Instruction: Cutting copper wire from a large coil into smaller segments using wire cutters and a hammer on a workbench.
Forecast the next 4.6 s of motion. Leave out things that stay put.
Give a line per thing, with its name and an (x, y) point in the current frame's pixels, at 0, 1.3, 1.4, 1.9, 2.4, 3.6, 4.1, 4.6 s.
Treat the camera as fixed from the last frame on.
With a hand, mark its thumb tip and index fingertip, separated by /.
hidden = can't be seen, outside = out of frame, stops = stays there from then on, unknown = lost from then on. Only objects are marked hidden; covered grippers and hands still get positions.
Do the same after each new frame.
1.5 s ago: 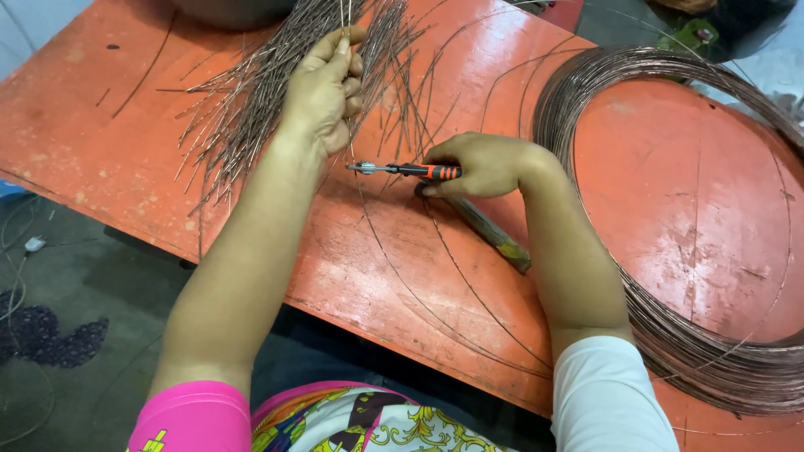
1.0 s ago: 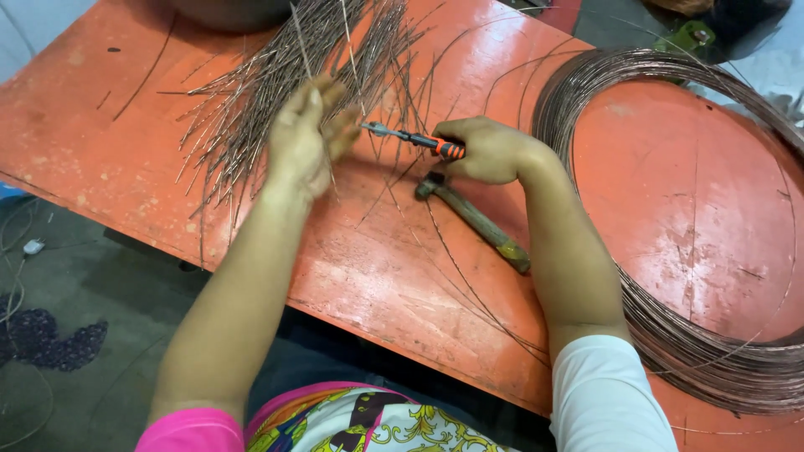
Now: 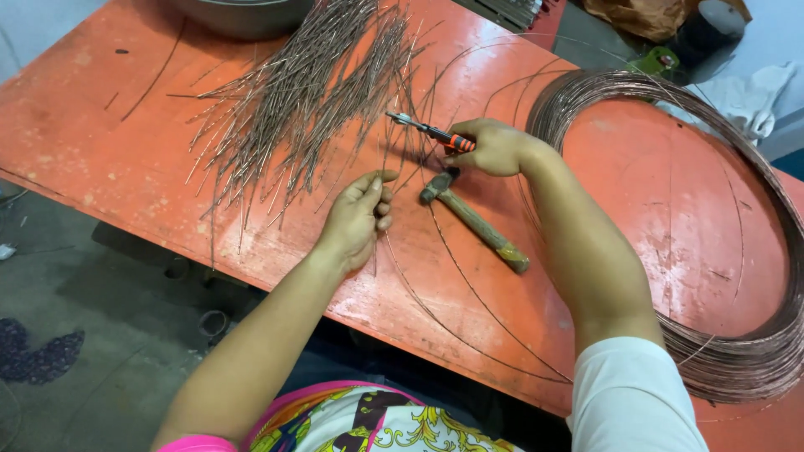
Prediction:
orange and black wire cutters: (435, 132) (434, 193) (434, 197) (427, 195) (424, 169) (422, 135) (412, 140) (432, 190)
short straight copper wire piece: (381, 188) (342, 104) (349, 99) (360, 94) (334, 116) (374, 193) (370, 196) (339, 122)
long curved copper wire strand: (408, 286) (411, 268) (414, 265) (415, 264) (425, 245) (412, 298) (410, 297) (406, 271)
left hand: (379, 180)/(394, 173) (347, 106)/(361, 95) (352, 101)/(367, 88) (363, 94)/(380, 83) (329, 116)/(342, 102) (372, 188)/(388, 184) (367, 192)/(381, 189) (336, 123)/(352, 116)
right hand: (446, 164)/(447, 154) (459, 216)/(444, 186) (464, 218)/(444, 193) (454, 219)/(437, 193) (448, 201)/(437, 177) (441, 171)/(435, 157) (431, 169)/(439, 170) (454, 218)/(446, 196)

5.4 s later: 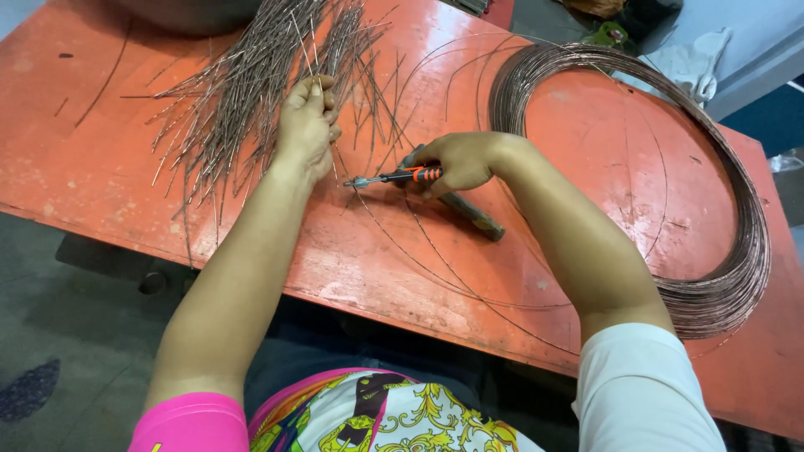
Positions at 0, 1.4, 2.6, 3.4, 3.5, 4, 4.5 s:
orange and black wire cutters: (397, 177) (385, 101) (411, 167) (411, 167) (413, 167) (406, 137) (386, 129)
short straight copper wire piece: (317, 88) (347, 164) (295, 95) (323, 79) (319, 78) (324, 82) (320, 77)
long curved copper wire strand: (396, 245) (396, 260) (393, 242) (386, 219) (383, 220) (372, 234) (366, 231)
left hand: (320, 88)/(332, 81) (344, 157)/(362, 151) (301, 97)/(313, 83) (326, 81)/(335, 63) (324, 79)/(334, 64) (328, 84)/(339, 70) (323, 80)/(334, 65)
right hand: (424, 201)/(405, 177) (414, 138)/(410, 122) (434, 189)/(429, 171) (432, 189)/(431, 171) (431, 189)/(432, 171) (422, 161)/(429, 144) (407, 151)/(414, 140)

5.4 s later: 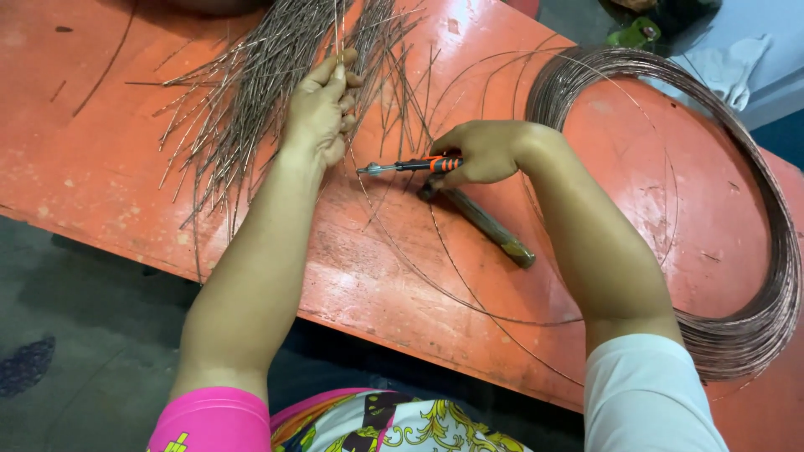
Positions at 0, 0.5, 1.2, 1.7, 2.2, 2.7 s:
orange and black wire cutters: (411, 166) (403, 168) (399, 169) (414, 176) (431, 169) (433, 170)
short straight copper wire piece: (339, 73) (338, 71) (344, 67) (344, 85) (343, 101) hidden
left hand: (344, 72)/(355, 53) (341, 71)/(352, 51) (348, 69)/(361, 48) (343, 79)/(356, 66) (341, 105)/(348, 97) (322, 104)/(328, 95)
right hand: (435, 188)/(447, 177) (437, 189)/(440, 178) (430, 180)/(446, 179) (443, 199)/(448, 177) (444, 205)/(455, 173) (451, 199)/(455, 175)

